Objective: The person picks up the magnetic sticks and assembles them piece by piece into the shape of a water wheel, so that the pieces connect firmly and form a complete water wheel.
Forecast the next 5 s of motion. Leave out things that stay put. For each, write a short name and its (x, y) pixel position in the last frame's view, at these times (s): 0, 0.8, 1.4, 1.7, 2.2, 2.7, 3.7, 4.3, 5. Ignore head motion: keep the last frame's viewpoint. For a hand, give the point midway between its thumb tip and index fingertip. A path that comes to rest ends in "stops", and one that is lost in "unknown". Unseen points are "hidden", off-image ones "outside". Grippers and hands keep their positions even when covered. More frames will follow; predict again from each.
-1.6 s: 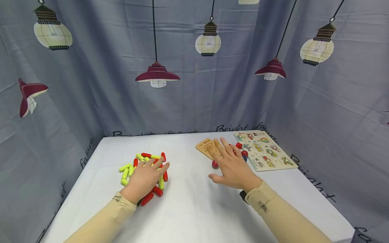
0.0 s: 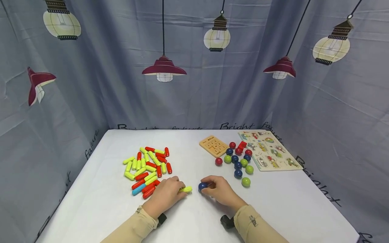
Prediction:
yellow magnetic stick: (186, 190) (192, 197) (193, 197) (193, 197) (194, 198) (194, 197) (201, 200) (207, 200) (210, 198)
red magnetic stick: (169, 168) (169, 168) (169, 168) (176, 167) (175, 174) (188, 174) (190, 183) (191, 190) (194, 189)
red magnetic stick: hidden hidden hidden hidden hidden (164, 166) (164, 166) (174, 172) (185, 180)
left hand: (190, 194) (177, 170) (179, 166) (178, 169) (177, 175) (189, 178) (193, 182) (179, 176) (190, 184)

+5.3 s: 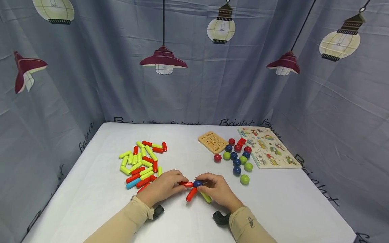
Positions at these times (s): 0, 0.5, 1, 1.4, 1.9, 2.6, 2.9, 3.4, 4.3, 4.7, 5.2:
yellow magnetic stick: (206, 196) hidden hidden hidden hidden (204, 188) (206, 187) (205, 184) stops
red magnetic stick: (191, 194) (195, 197) (195, 197) (195, 196) (199, 198) (201, 199) (202, 199) (206, 198) (206, 199) (207, 199) (207, 195)
red magnetic stick: (188, 184) (188, 188) (188, 188) (188, 188) (189, 191) (189, 197) (190, 198) (194, 200) (194, 202) (195, 202) (200, 202)
red magnetic stick: hidden hidden hidden (165, 177) (179, 180) (185, 187) (185, 190) (187, 193) (186, 196) (187, 196) (190, 198)
yellow magnetic stick: hidden hidden (164, 168) (164, 168) (164, 168) (164, 168) (165, 170) (167, 173) (186, 185) (185, 186) (186, 189)
left hand: (191, 187) (169, 180) (173, 176) (165, 177) (183, 183) (189, 190) (178, 171) (168, 174) (189, 185) (164, 167) (159, 169)

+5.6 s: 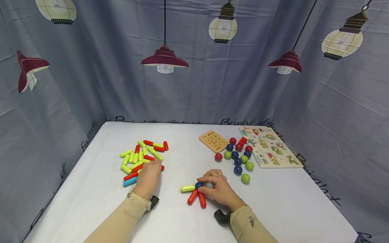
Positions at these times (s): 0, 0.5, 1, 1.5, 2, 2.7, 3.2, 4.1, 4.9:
dark blue magnetic ball: (199, 186) (197, 186) (195, 187) (189, 187) (188, 185) (187, 185) stops
yellow magnetic stick: (200, 180) (197, 177) (192, 177) (187, 175) (185, 175) (185, 175) (187, 174) hidden (191, 176)
red magnetic stick: (208, 190) (208, 186) (205, 185) (199, 185) (197, 183) (196, 183) (197, 185) (198, 184) (199, 187)
red magnetic stick: (202, 200) (205, 198) (204, 197) (197, 196) (195, 194) (195, 194) (194, 196) stops
red magnetic stick: (193, 197) (196, 199) (196, 200) (189, 200) (187, 198) (187, 198) (184, 199) stops
yellow magnetic stick: (188, 188) (188, 193) (187, 196) (180, 196) (178, 196) (177, 196) hidden hidden hidden
red magnetic stick: (162, 168) (180, 180) (185, 185) (180, 183) (178, 183) (178, 183) (180, 183) hidden hidden
green magnetic ball: (246, 179) (246, 179) (246, 179) (246, 179) (240, 179) (234, 179) (223, 179) (209, 182) (210, 188)
left hand: (162, 169) (185, 182) (190, 187) (192, 185) (191, 186) (191, 186) (193, 186) (199, 186) (197, 183)
right hand: (201, 186) (201, 186) (199, 185) (203, 185) (247, 168) (237, 179) (225, 179) (212, 182) (240, 167)

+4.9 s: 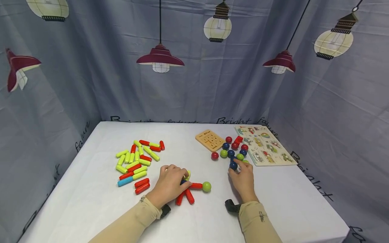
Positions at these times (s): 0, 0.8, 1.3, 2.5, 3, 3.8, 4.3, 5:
yellow magnetic stick: (188, 175) (195, 181) (197, 182) (196, 193) (191, 197) (191, 197) (190, 197) (186, 198)
red magnetic stick: (196, 186) (191, 195) (192, 196) (186, 197) (181, 199) (181, 200) (181, 199) (177, 197)
red magnetic stick: (190, 196) (178, 201) (178, 202) hidden hidden hidden hidden hidden
green magnetic ball: (207, 187) (198, 205) (198, 206) (187, 212) (176, 210) (178, 212) (178, 212) (171, 208)
dark blue magnetic ball: (233, 165) (212, 177) (207, 179) (206, 201) (197, 209) (198, 209) (197, 209) (190, 212)
red magnetic ball: (215, 156) (215, 156) (215, 156) (210, 168) (210, 172) (205, 179) (205, 181) (207, 187)
green magnetic ball: (246, 163) (246, 163) (246, 163) (246, 163) (246, 163) (246, 163) (246, 164) (224, 172)
right hand: (237, 165) (215, 176) (210, 179) (212, 168) (213, 170) (209, 178) (249, 160) (229, 170)

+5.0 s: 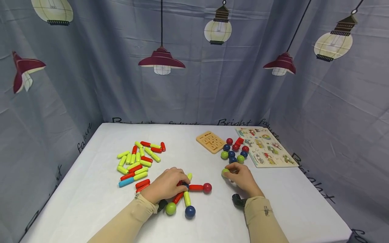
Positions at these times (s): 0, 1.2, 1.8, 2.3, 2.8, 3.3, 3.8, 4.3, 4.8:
red magnetic stick: hidden hidden hidden hidden (193, 178) (196, 180) (200, 187) stops
yellow magnetic stick: (189, 177) (197, 182) (200, 182) (198, 185) (198, 186) (199, 189) (197, 195) stops
red magnetic stick: (196, 188) (197, 194) (198, 196) (197, 197) (195, 198) (193, 199) (185, 200) stops
green magnetic ball: (171, 209) hidden hidden hidden hidden hidden (168, 175) stops
dark blue magnetic ball: (190, 212) (182, 212) (182, 212) (180, 213) (176, 211) (171, 206) hidden hidden hidden
red magnetic ball: (207, 188) (207, 201) (208, 203) (207, 205) (204, 207) (199, 211) (183, 212) stops
green magnetic ball: (225, 173) (219, 175) (210, 178) (207, 181) (208, 184) (210, 189) (207, 202) stops
dark blue magnetic ball: (233, 160) (233, 160) (233, 160) (233, 163) (234, 165) (221, 173) (220, 174) (213, 180) (211, 183)
left hand: (193, 188) (197, 185) (200, 186) (196, 190) (195, 191) (195, 191) (198, 189) (202, 188) (198, 189)
right hand: (229, 171) (222, 174) (214, 177) (231, 163) (234, 165) (224, 173) (222, 174) (216, 181) (222, 170)

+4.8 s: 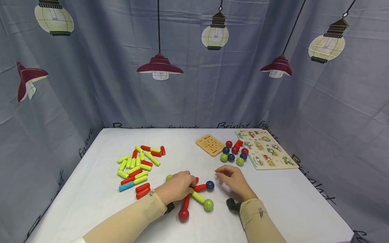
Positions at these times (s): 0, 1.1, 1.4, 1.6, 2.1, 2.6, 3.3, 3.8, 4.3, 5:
red magnetic stick: (196, 180) (195, 185) (196, 184) (197, 185) (200, 193) (202, 186) stops
red magnetic stick: (200, 188) (198, 193) (198, 192) (199, 192) (195, 200) (196, 199) stops
yellow magnetic stick: (198, 197) (192, 200) (193, 200) (192, 198) (183, 202) (184, 202) (186, 199) stops
red magnetic stick: (186, 202) (178, 201) (179, 200) (178, 199) hidden hidden (177, 190) stops
green magnetic ball: (169, 178) (174, 173) (174, 172) (177, 170) (192, 170) stops
red magnetic ball: (184, 215) (172, 210) (172, 210) (171, 208) hidden hidden (166, 191) stops
green magnetic ball: (208, 205) (199, 212) (199, 212) (197, 211) (179, 212) (182, 211) stops
dark blue magnetic ball: (210, 185) (209, 194) (209, 194) (209, 195) (200, 209) (202, 208) stops
green magnetic ball: (240, 161) (239, 163) (229, 171) (224, 175) (220, 178) (211, 186) stops
red magnetic stick: (143, 187) (143, 187) (143, 187) (143, 187) (143, 187) (143, 187) (145, 182) (155, 173) (168, 180) (170, 185)
left hand: (197, 191) (193, 192) (194, 192) (194, 192) (201, 193) (204, 190) (148, 183) (160, 176) (173, 177) (177, 173)
right hand: (221, 172) (241, 163) (230, 171) (225, 176) (221, 178) (213, 186) (208, 186) stops

